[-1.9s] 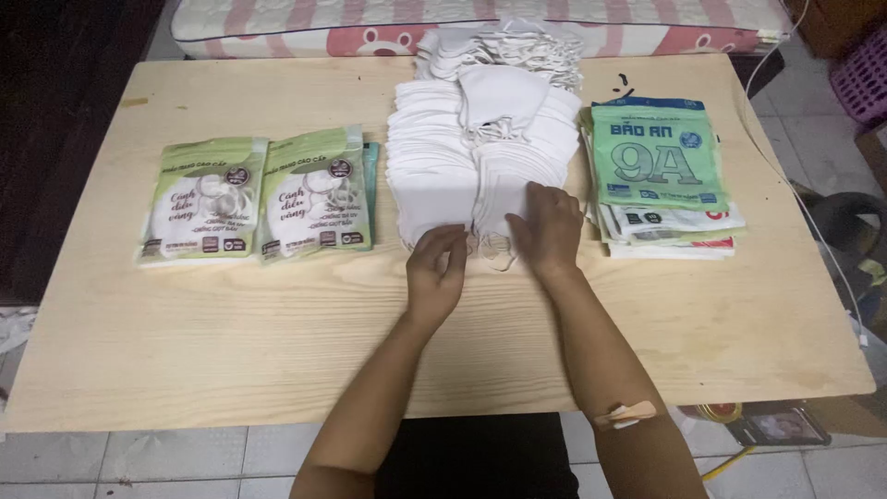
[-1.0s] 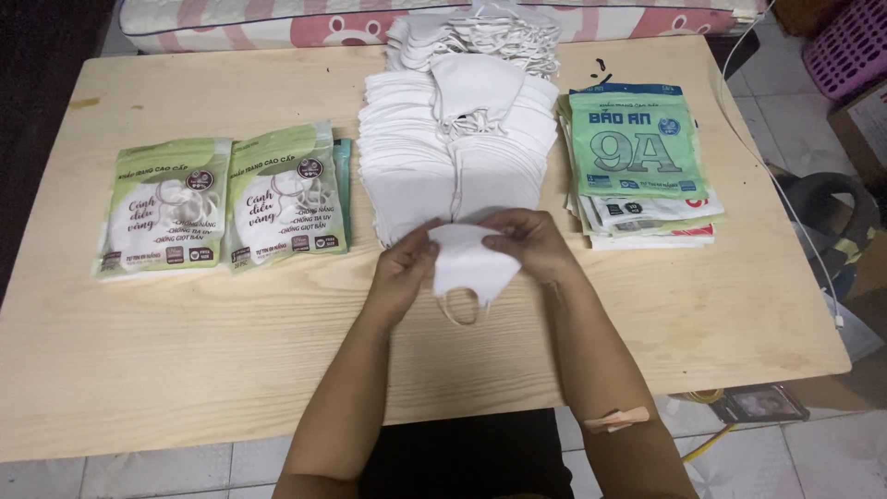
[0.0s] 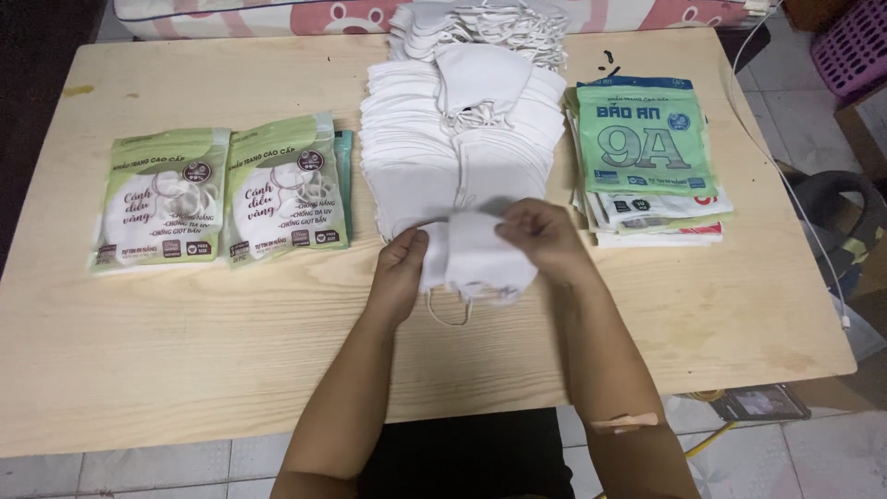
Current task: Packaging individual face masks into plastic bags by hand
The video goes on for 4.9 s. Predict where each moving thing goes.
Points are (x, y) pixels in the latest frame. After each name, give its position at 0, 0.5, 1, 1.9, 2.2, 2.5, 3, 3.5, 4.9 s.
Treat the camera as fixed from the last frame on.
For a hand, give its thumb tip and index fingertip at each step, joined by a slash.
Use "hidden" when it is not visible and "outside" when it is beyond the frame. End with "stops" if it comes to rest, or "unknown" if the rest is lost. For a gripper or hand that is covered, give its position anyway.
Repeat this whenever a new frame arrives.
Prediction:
bunch of white face masks: (441, 256) (461, 263) (462, 261) (442, 256) (456, 254) (456, 257) stops
white face mask: (488, 255) (470, 263) hidden hidden hidden hidden hidden hidden hidden
white face mask: hidden (498, 188) (498, 188) (478, 247) (464, 253) (460, 255) hidden hidden hidden
white face mask: hidden hidden hidden hidden hidden (497, 184) (497, 184) (501, 201) hidden
right hand: (490, 232)/(496, 214) (475, 241)/(477, 232) (499, 201)/(508, 187) (496, 231)/(492, 217) (475, 244)/(470, 232) (470, 243)/(463, 233) (503, 206)/(528, 163) (526, 192)/(538, 189) (506, 196)/(522, 168)

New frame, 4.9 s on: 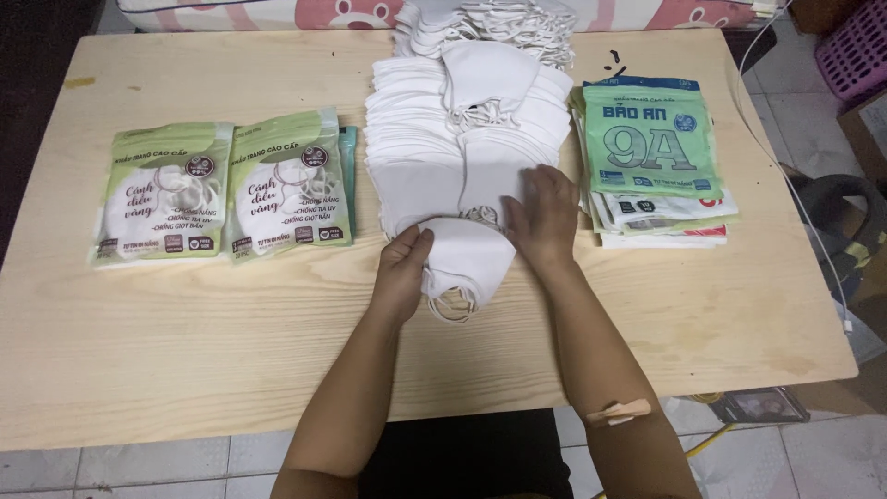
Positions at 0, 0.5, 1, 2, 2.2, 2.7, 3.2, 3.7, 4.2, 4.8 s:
bunch of white face masks: (464, 256) (461, 255) (455, 242) (457, 250) (457, 249) (455, 242) (455, 245) (458, 247) (456, 248) (455, 231)
white face mask: (496, 184) (508, 183) (461, 235) hidden hidden hidden hidden hidden hidden hidden
white face mask: hidden hidden (501, 176) (501, 176) (499, 182) (470, 232) (458, 244) hidden hidden hidden
white face mask: hidden hidden hidden hidden hidden hidden (503, 171) (503, 171) (510, 180) (461, 226)
left hand: (426, 232)/(436, 220) (423, 231)/(432, 220) (405, 223)/(411, 211) (423, 228)/(429, 215) (422, 229)/(426, 214) (417, 222)/(423, 210) (422, 220)/(427, 208) (425, 226)/(429, 212) (424, 227)/(428, 214) (405, 219)/(412, 211)
right hand: (509, 195)/(526, 168) (533, 191)/(550, 180) (475, 238)/(477, 220) (507, 204)/(537, 162) (506, 201)/(530, 183) (485, 234)/(491, 208) (457, 240)/(466, 224) (511, 196)/(539, 157) (527, 192)/(552, 175) (490, 220)/(496, 208)

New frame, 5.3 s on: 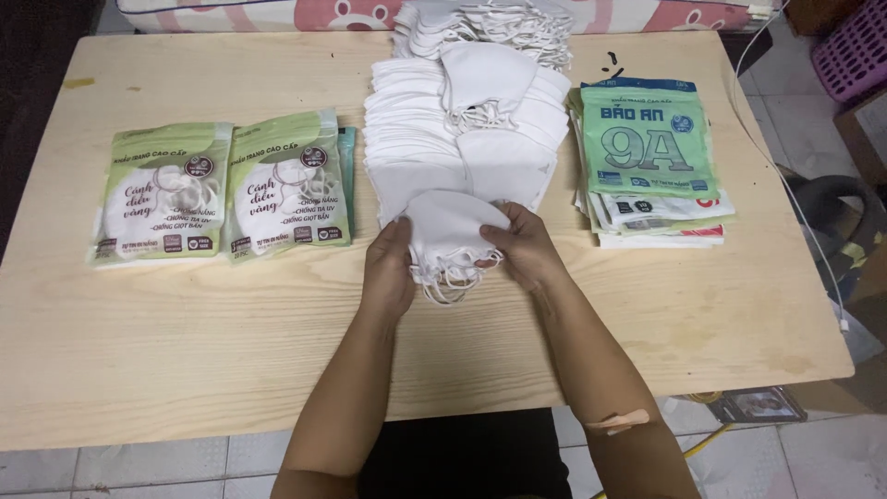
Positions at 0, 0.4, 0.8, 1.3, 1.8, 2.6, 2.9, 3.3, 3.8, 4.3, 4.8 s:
bunch of white face masks: (452, 230) (452, 231) (455, 236) (452, 236) (411, 230) (377, 239) (452, 242) (446, 239) (443, 244) (452, 244) (435, 242)
white face mask: hidden hidden hidden (418, 184) (433, 186) (458, 190) hidden hidden hidden hidden hidden
white face mask: hidden hidden hidden hidden hidden hidden (503, 179) (513, 182) (467, 242) (462, 242) (481, 228)
left hand: (406, 217)/(415, 211) (414, 218)/(417, 210) (411, 220)/(414, 213) (408, 219)/(416, 212) (361, 206)/(367, 195) (373, 182)/(374, 186) (411, 218)/(413, 204) (412, 218)/(417, 206) (405, 215)/(413, 206) (417, 217)/(424, 207) (408, 218)/(411, 204)
right hand: (475, 224)/(486, 217) (480, 224)/(491, 215) (491, 226)/(500, 212) (477, 226)/(487, 212) (507, 194)/(510, 191) (480, 185)/(493, 165) (532, 181)/(538, 167) (557, 171)/(562, 168) (500, 212)/(504, 199) (486, 217)/(488, 209) (513, 199)/(517, 190)

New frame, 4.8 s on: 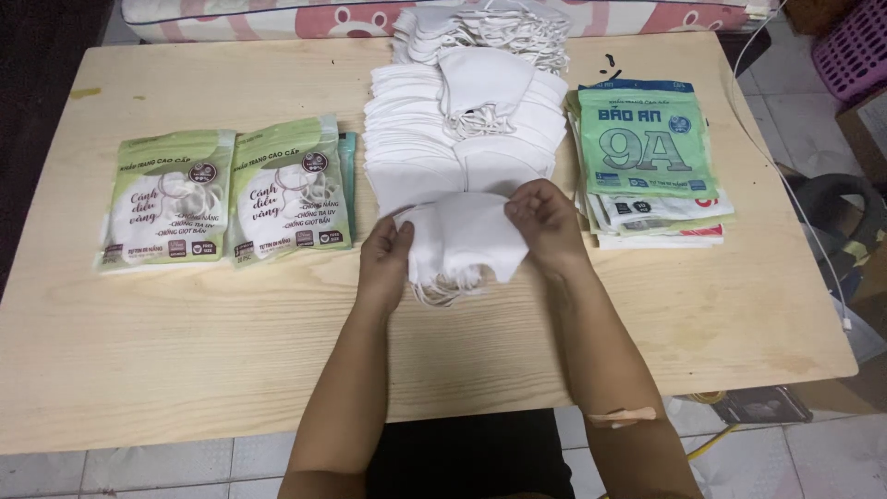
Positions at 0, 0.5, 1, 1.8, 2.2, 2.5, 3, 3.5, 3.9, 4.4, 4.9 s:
bunch of white face masks: (432, 248) (446, 252) (441, 237) (453, 244) (453, 247) (456, 203) (489, 213) (438, 218) (445, 236) stops
white face mask: (478, 234) (451, 249) hidden hidden hidden hidden hidden hidden hidden hidden hidden
white face mask: hidden (502, 178) (502, 178) (457, 241) hidden hidden hidden hidden hidden hidden hidden
white face mask: hidden hidden hidden (506, 172) (506, 172) (506, 172) (521, 175) (551, 199) (465, 234) (469, 234) (473, 227)
left hand: (405, 225)/(408, 211) (410, 229)/(416, 216) (400, 214)/(402, 206) (407, 218)/(418, 206) (411, 220)/(419, 213) (415, 189)/(421, 176) (455, 197)/(456, 188) (403, 213)/(404, 203) (409, 223)/(409, 209) (417, 222)/(418, 204) (406, 220)/(405, 206)
right hand: (510, 205)/(513, 196) (475, 223)/(477, 215) (511, 199)/(533, 161) (468, 225)/(472, 221) (504, 189)/(519, 168) (496, 178)/(519, 145) (533, 185)/(535, 181) (577, 195)/(583, 181) (475, 216)/(481, 206) (480, 213)/(485, 204) (511, 202)/(511, 196)

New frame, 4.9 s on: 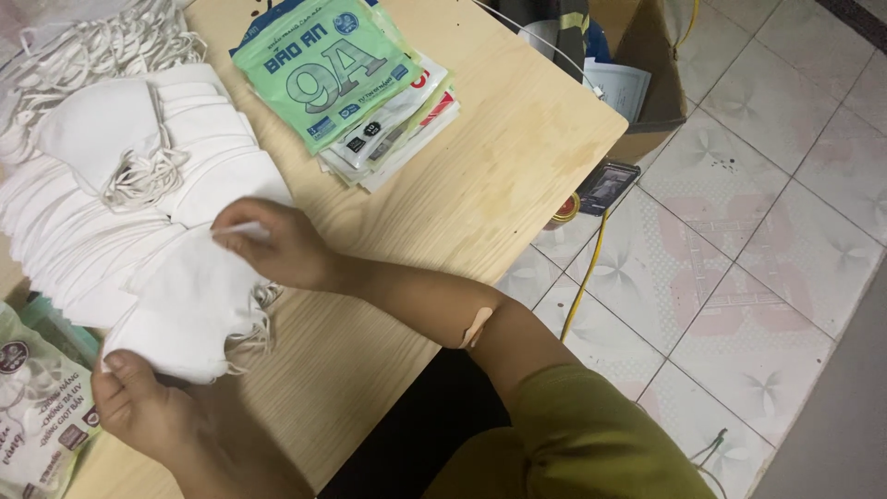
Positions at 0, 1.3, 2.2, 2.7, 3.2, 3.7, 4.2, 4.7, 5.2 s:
bunch of white face masks: (180, 319) (101, 421) (221, 316) (215, 316) (223, 317) (220, 315) (215, 316) (223, 317) (72, 471)
white face mask: hidden hidden (219, 220) (211, 219) (234, 306) hidden hidden hidden hidden
white face mask: hidden hidden hidden hidden (201, 216) (201, 216) (208, 221) (226, 311) hidden
left hand: (118, 351)/(116, 332) (59, 421)/(51, 389) (164, 329)/(165, 312) (158, 329)/(162, 311) (156, 327)/(165, 307) (159, 327)/(166, 308) (154, 328)/(160, 309) (154, 329)/(162, 313) (52, 393)/(59, 372)
right hand: (217, 239)/(218, 231) (236, 271)/(209, 208) (245, 197)/(222, 173) (239, 175)/(238, 169) (225, 271)/(219, 263) (246, 221)/(230, 165) (241, 179)/(242, 175) (230, 273)/(231, 263) (160, 297)/(133, 269)

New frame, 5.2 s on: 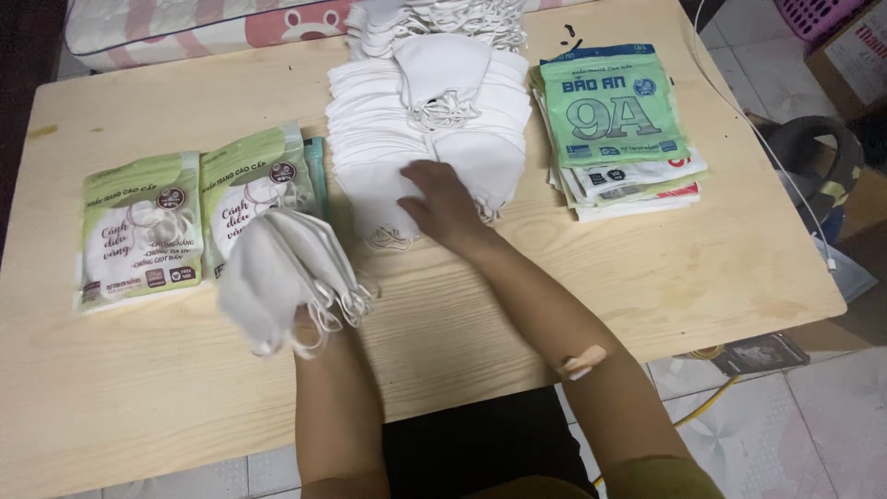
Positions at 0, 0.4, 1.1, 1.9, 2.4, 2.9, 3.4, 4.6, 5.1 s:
bunch of white face masks: (284, 274) (303, 270) (414, 239) (420, 243) (421, 235) (418, 233) (407, 236) (410, 227) (403, 222)
white face mask: hidden (485, 168) (477, 180) (425, 240) hidden hidden hidden hidden hidden
white face mask: hidden hidden hidden hidden (478, 174) (473, 185) (476, 199) hidden hidden
left hand: (312, 216)/(320, 205) (316, 212)/(326, 217) (378, 221)/(379, 209) (388, 219)/(393, 210) (382, 217)/(385, 204) (376, 217)/(380, 205) (378, 215)/(383, 204) (363, 219)/(333, 185) (375, 222)/(376, 204)
right hand: (402, 198)/(400, 169) (388, 190)/(392, 173) (495, 162)/(495, 151) (434, 211)/(434, 199) (491, 184)/(503, 152) (495, 165)/(494, 159) (507, 160)/(508, 156) (485, 182)/(502, 138) (518, 147)/(527, 144)

